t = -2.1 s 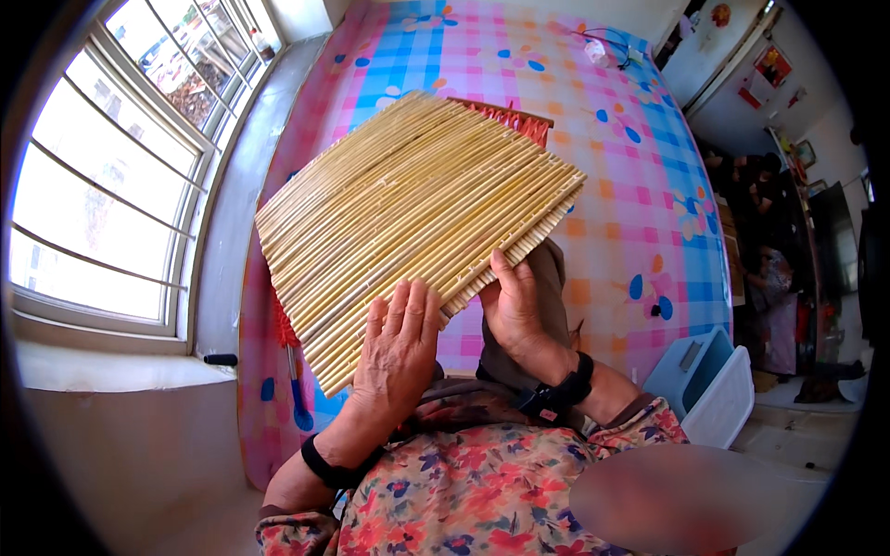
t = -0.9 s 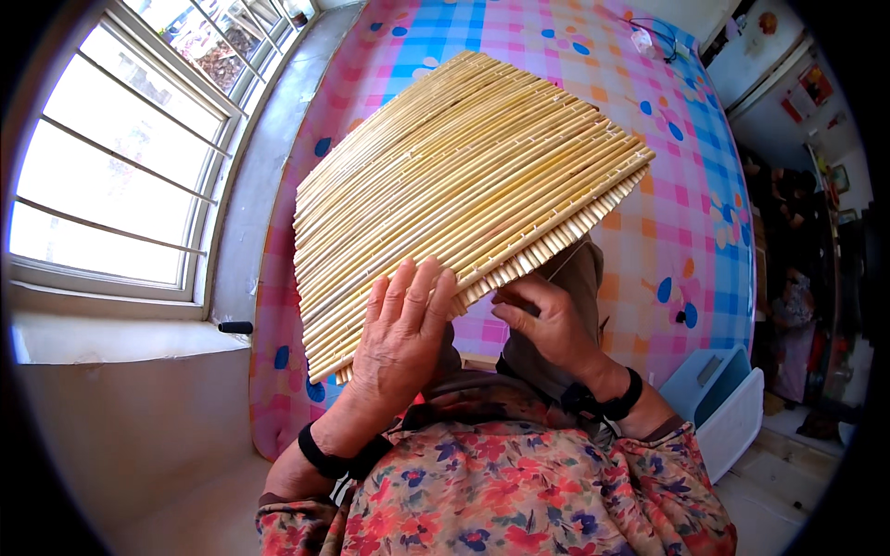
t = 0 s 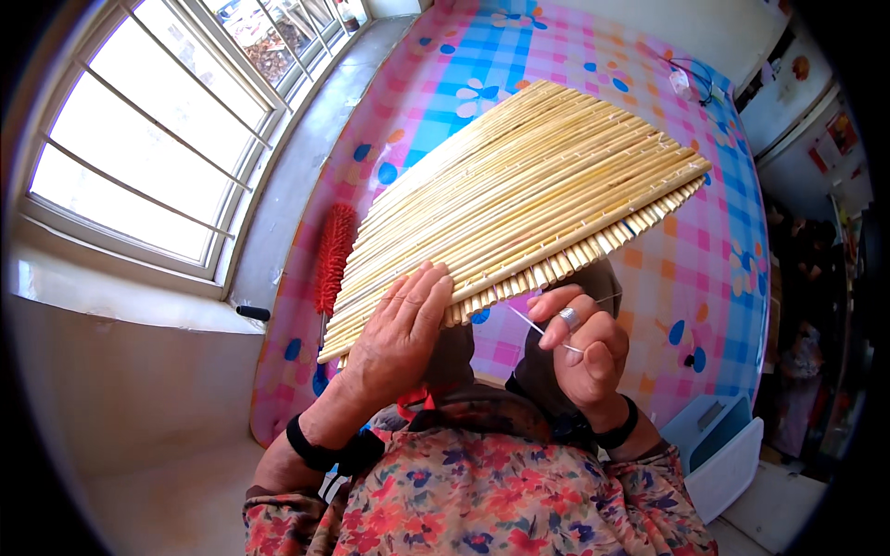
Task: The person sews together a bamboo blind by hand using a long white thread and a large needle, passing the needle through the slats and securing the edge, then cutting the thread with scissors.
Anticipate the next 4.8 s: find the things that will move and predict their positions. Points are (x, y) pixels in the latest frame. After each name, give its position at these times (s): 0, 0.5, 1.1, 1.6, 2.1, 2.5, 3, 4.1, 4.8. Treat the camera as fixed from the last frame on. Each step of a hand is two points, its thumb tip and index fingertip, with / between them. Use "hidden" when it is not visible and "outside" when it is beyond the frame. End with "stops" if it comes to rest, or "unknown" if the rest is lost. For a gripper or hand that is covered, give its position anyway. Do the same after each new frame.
bamboo slat blind: (508, 202) (525, 204) (639, 88) (599, 147) (552, 152) (548, 170) (564, 201) (559, 248) (558, 246)
large metal needle: (527, 321) (517, 320) (686, 309) (725, 367) (763, 365) (789, 362) (795, 360) (793, 390) (804, 390)
long white thread: (591, 306) (563, 336) (666, 270) (677, 295) (691, 296) (701, 297) (658, 276) (646, 310) (641, 317)
left hand: (432, 320)/(446, 280) (439, 321)/(448, 283) (460, 183)/(465, 124) (471, 189)/(475, 154) (444, 200)/(446, 174) (449, 224)/(451, 197) (465, 247)/(469, 222) (486, 259)/(492, 238) (490, 265)/(487, 250)
right hand: (588, 343)/(567, 357) (591, 318)/(575, 343) (704, 332)/(697, 335) (732, 375)/(729, 373) (766, 387)/(762, 387) (802, 379)/(799, 379) (824, 393)/(825, 391) (819, 408)/(818, 406) (821, 407)/(823, 402)

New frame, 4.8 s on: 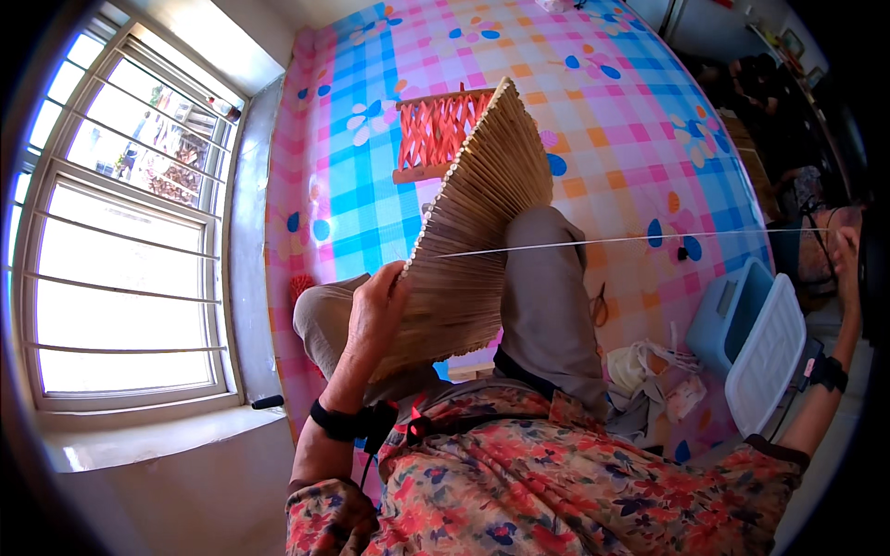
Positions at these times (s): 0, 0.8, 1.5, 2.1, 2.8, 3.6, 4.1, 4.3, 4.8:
bamboo slat blind: (466, 229) (460, 231) (454, 221) (452, 222) (460, 219) (458, 219) (493, 224) (516, 240) (509, 288)
large metal needle: (814, 229) (521, 315) (449, 306) (437, 314) hidden hidden hidden hidden hidden
long white thread: (612, 239) (518, 243) (533, 249) (531, 249) (567, 251) (564, 251) (569, 248) (571, 253) hidden
left hand: (408, 280)/(404, 267) (394, 270)/(369, 238) (429, 322)/(425, 304) (434, 332)/(429, 323) (403, 276)/(399, 280) (401, 277)/(400, 287) (434, 299)/(424, 302) (460, 331)/(449, 321) (491, 368)/(473, 341)
right hand: (839, 239)/(840, 232) (533, 318)/(544, 306) (443, 314)/(448, 303) (440, 318)/(438, 312) (449, 258)/(437, 253) (447, 262)/(431, 254) (481, 279)/(468, 276) (505, 313)/(491, 305) (549, 357)/(539, 344)

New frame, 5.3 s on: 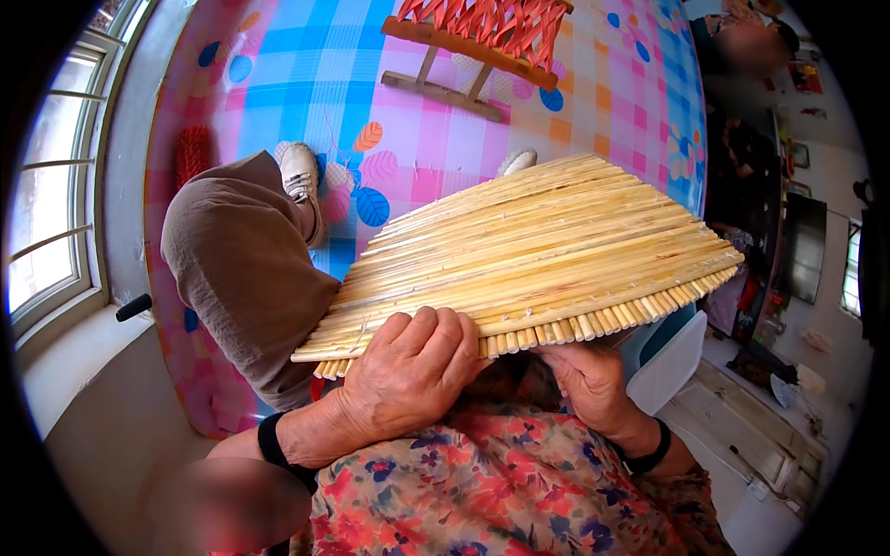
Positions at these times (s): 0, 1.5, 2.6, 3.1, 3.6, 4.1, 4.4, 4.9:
bamboo slat blind: (526, 254) (508, 258) (528, 249) (532, 248) (535, 248) (540, 249) (539, 249) (533, 265)
left hand: (470, 362)/(469, 318) (475, 364)/(468, 324) (480, 352)/(480, 311) (474, 344)/(479, 303) (476, 345)/(480, 304) (477, 345)/(484, 305) (475, 348)/(482, 309) (454, 365)/(475, 335)
right hand: (546, 361)/(534, 342) (537, 362)/(530, 349) (542, 345)/(533, 326) (543, 342)/(544, 317) (544, 343)/(545, 322) (559, 347)/(550, 328) (541, 350)/(527, 334) (532, 362)/(521, 343)

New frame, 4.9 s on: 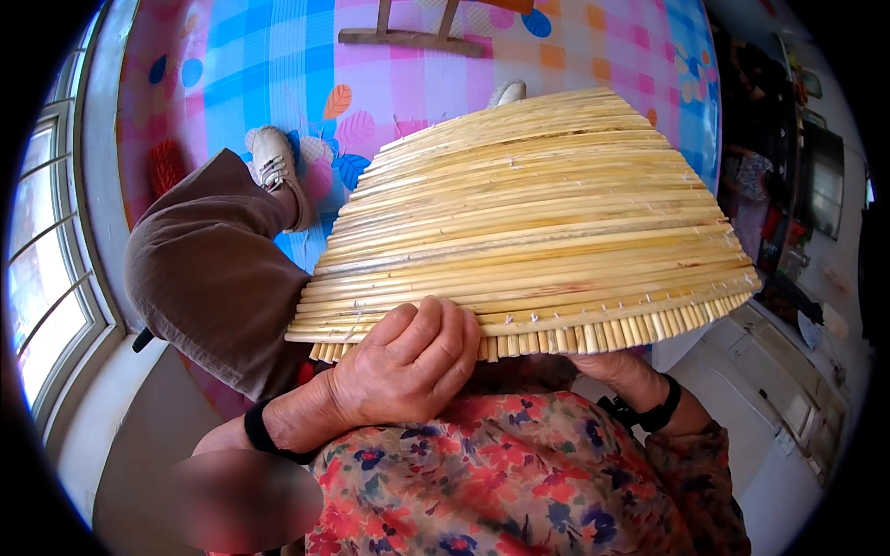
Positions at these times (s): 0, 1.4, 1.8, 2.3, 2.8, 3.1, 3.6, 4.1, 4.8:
bamboo slat blind: (526, 225) (527, 225) (558, 204) (577, 182) (512, 64) (497, 43) (478, 29) (474, 34) (472, 35)
large metal needle: hidden hidden hidden hidden (501, 147) (427, 88) hidden hidden hidden
long white thread: hidden hidden (676, 303) (647, 267) (664, 253) (627, 230) hidden hidden hidden
left hand: (447, 350)/(465, 317) (455, 343)/(471, 314) (474, 319)/(469, 287) (466, 273)/(456, 262) (382, 116)/(360, 106) (354, 93)/(329, 100) (327, 91)/(302, 111) (321, 95)/(297, 118) (321, 108)/(303, 118)
right hand: (538, 334)/(526, 309) (534, 336)/(525, 309) (529, 298)/(519, 283) (566, 285)/(558, 283) (522, 172)/(521, 157) (450, 114)/(443, 89) (420, 109)/(401, 71) (419, 106)/(393, 72) (422, 110)/(391, 78)

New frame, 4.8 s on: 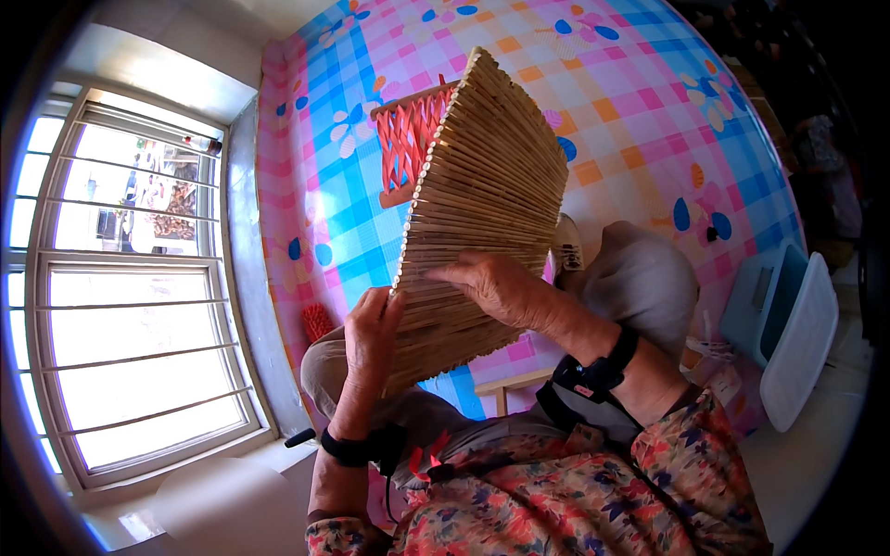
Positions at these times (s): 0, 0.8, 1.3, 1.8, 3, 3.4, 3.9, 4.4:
bamboo slat blind: (476, 220) (558, 315) (559, 328) (557, 330) (552, 307) (522, 255) (496, 250) (468, 264)
large metal needle: hidden hidden hidden hidden hidden (574, 375) (484, 340) (419, 360)
long white thread: hidden (663, 354) hidden hidden (652, 347) (613, 317) (616, 320) (636, 380)
left hand: (400, 297)/(394, 302) (522, 416)/(511, 392) (517, 439)/(519, 408) (518, 444)/(524, 413) (544, 405)/(520, 401) (487, 365)/(471, 367) (445, 340)/(433, 329) (357, 375)/(356, 371)
right hand: (454, 286)/(429, 273) (579, 394)/(568, 389) (613, 420)/(606, 410) (601, 421)/(585, 406) (566, 389)/(562, 376) (594, 382)/(594, 381) (508, 343)/(510, 335) (470, 373)/(449, 360)

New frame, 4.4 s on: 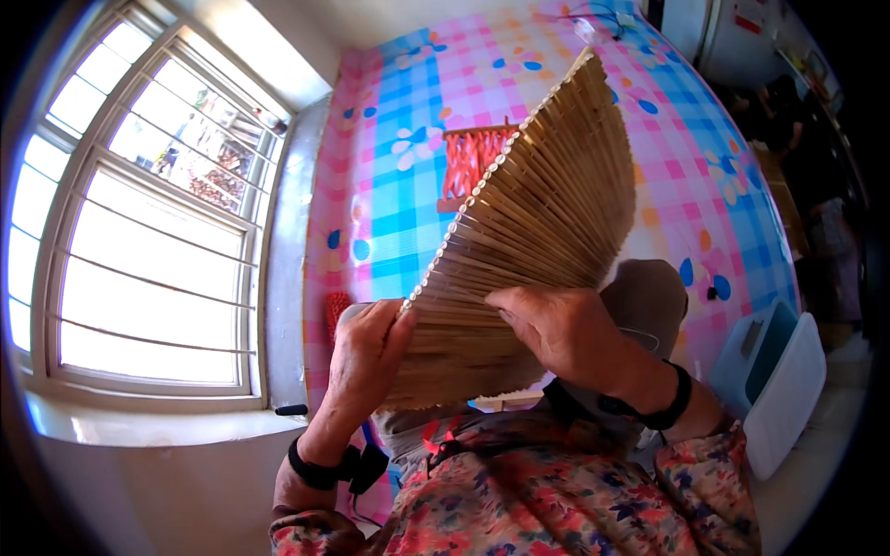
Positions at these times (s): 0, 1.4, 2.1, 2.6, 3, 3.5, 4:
bamboo slat blind: (521, 243) (499, 266) (506, 270) (506, 271) (569, 292) (567, 345) (561, 345)
large metal needle: (476, 300) (445, 343) (450, 343) (449, 347) (538, 361) hidden hidden
left hand: (411, 315)/(405, 318) (389, 357)/(386, 360) (396, 361)/(397, 350) (405, 361)/(402, 350) (503, 376)/(489, 372) (529, 431)/(525, 394) (527, 435)/(524, 395)
right hand: (513, 320)/(501, 303) (489, 361)/(467, 343) (497, 363)/(478, 344) (497, 367)/(478, 349) (573, 382)/(566, 376) (593, 417)/(581, 404) (585, 422)/(579, 404)

